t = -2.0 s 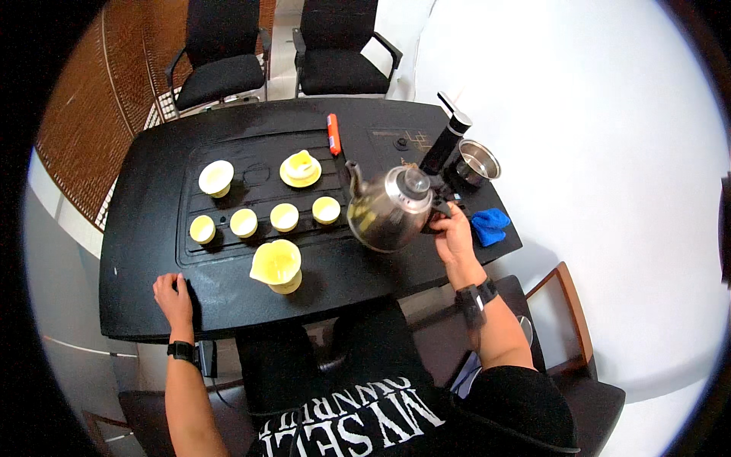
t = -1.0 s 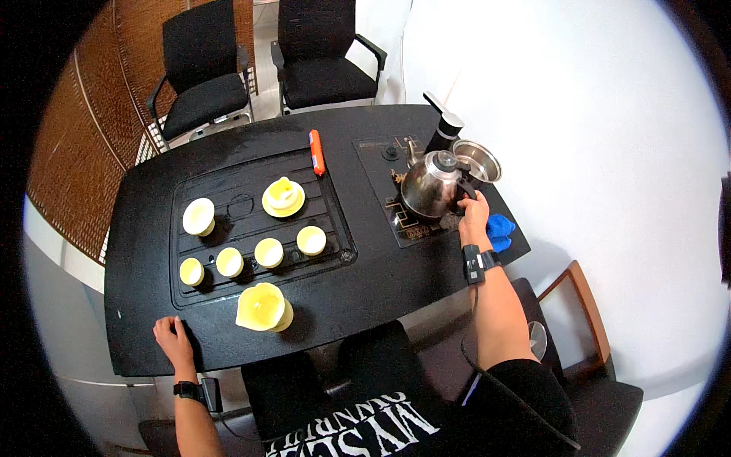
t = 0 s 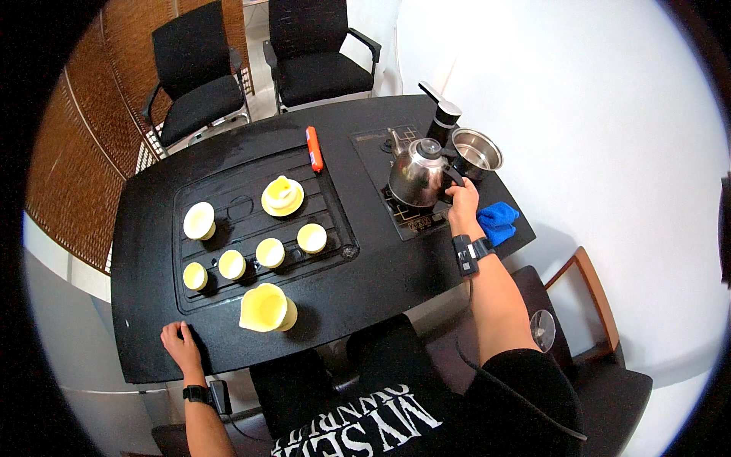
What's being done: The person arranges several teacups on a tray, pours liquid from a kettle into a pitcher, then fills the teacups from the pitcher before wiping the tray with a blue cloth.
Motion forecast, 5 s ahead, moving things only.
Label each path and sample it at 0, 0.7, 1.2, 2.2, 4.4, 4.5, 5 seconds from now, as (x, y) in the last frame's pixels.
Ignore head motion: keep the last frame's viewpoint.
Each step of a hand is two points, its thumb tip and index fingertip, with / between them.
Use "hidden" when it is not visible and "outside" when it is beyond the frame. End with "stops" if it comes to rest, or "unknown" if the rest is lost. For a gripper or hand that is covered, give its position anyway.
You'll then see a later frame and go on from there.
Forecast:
stainless steel kettle: (419, 175) (419, 174) (421, 174) (410, 188) stops
yellow pitcher with spout: (268, 308) (268, 308) (268, 308) (272, 304) (353, 204) stops
right hand: (446, 190)/(452, 182) (447, 189)/(453, 181) (441, 194)/(450, 185) (278, 330)/(283, 271) (355, 223)/(364, 184) (355, 223)/(362, 182) (358, 218)/(362, 176)

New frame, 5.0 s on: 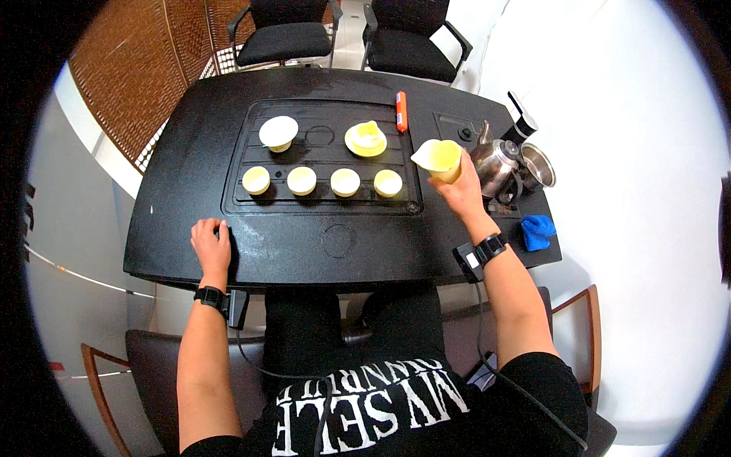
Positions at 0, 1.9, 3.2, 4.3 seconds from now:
yellow pitcher with spout: (440, 160) (447, 152) (403, 146) (405, 141)
right hand: (434, 181)/(451, 146) (444, 174)/(459, 137) (396, 171)/(408, 131) (401, 166)/(410, 121)

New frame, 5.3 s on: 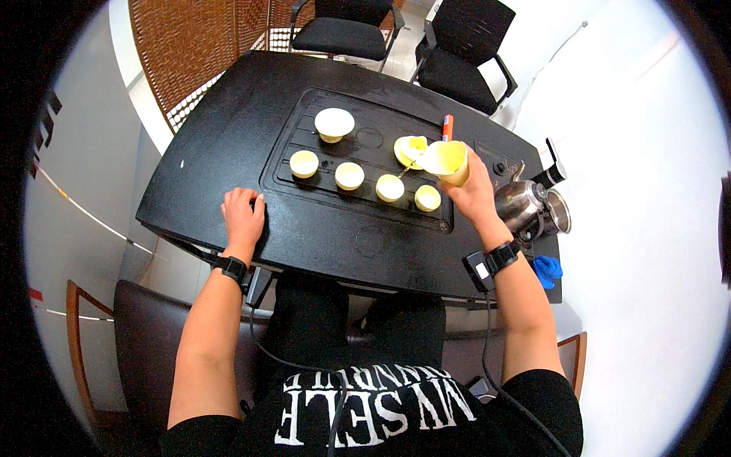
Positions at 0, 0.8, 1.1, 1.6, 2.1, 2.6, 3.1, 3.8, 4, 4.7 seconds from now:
yellow pitcher with spout: (447, 161) (413, 149) (398, 143) (400, 140) (403, 137) (403, 137) (389, 137) (346, 124) stops
right hand: (444, 184)/(460, 144) (410, 172)/(425, 133) (400, 167)/(413, 124) unknown

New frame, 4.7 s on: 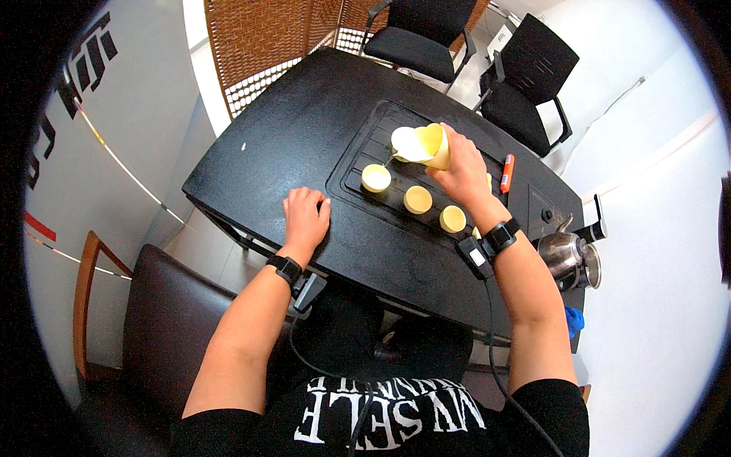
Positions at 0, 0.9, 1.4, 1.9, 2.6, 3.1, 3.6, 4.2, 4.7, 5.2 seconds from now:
yellow pitcher with spout: (426, 146) (424, 148) (443, 199) (445, 260) (440, 268) (441, 269) (432, 254) stops
left hand: (327, 202)/(322, 204) (327, 202)/(321, 203) (320, 201)/(314, 201) (316, 200)/(311, 200) stops
right hand: (434, 169)/(443, 125) (421, 173)/(436, 131) (418, 218)/(450, 176) (414, 276)/(449, 245) (409, 281)/(451, 251) (411, 287)/(456, 256) (413, 271)/(438, 234) (408, 267)/(439, 233) (458, 261)/(482, 240) (466, 242)/(491, 226)

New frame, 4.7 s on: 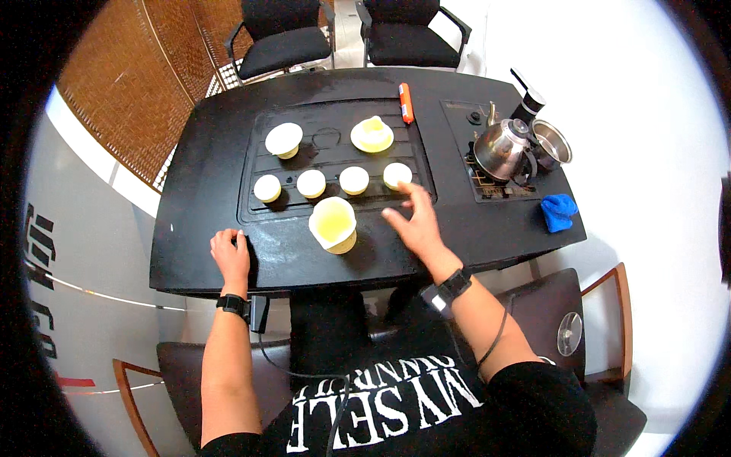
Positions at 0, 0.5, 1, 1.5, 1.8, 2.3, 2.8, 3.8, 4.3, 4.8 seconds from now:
small yellow teacup: (397, 176) (399, 177) (395, 172) (356, 173) (341, 179) (329, 181) (324, 182) (312, 184) (313, 199) (402, 171)
right hand: (388, 214)/(401, 182) (394, 191)/(412, 161) (393, 186)/(408, 152) (361, 195)/(368, 141) (351, 199)/(352, 145) (346, 199)/(336, 147) unknown

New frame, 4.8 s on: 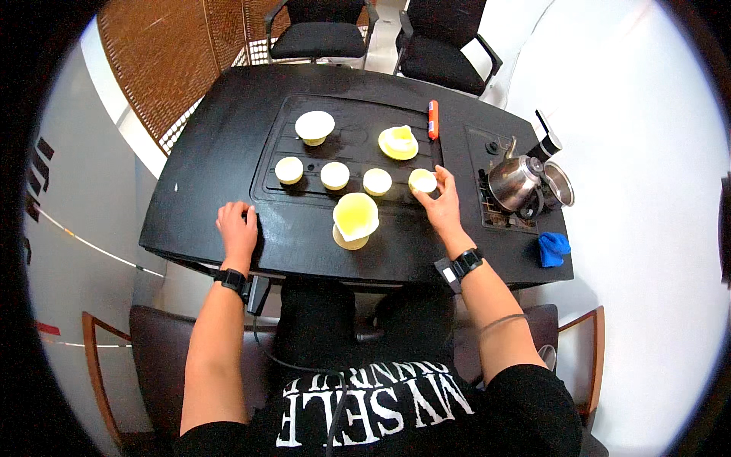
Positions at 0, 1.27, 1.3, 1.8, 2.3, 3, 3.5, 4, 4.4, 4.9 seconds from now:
small yellow teacup: (289, 170) (289, 170) (289, 170) (288, 171) (302, 169) (379, 198) (383, 196) (391, 191) (403, 185) (428, 186)
left hand: (252, 208)/(247, 211) (249, 208)/(244, 211) (248, 204)/(244, 206) (292, 185)/(272, 149) (296, 183)/(277, 143) (347, 216)/(342, 143) (343, 212)/(351, 146) (339, 205)/(360, 139) (340, 194)/(370, 133) (350, 185)/(394, 138)
right hand: (415, 192)/(437, 168) (454, 213)/(471, 197) (462, 217)/(476, 202) (501, 235)/(497, 230) (495, 236)/(493, 231) (496, 235)/(492, 230) (510, 237)/(495, 246) (504, 236)/(495, 253) (500, 237)/(495, 253) (498, 237)/(495, 253)

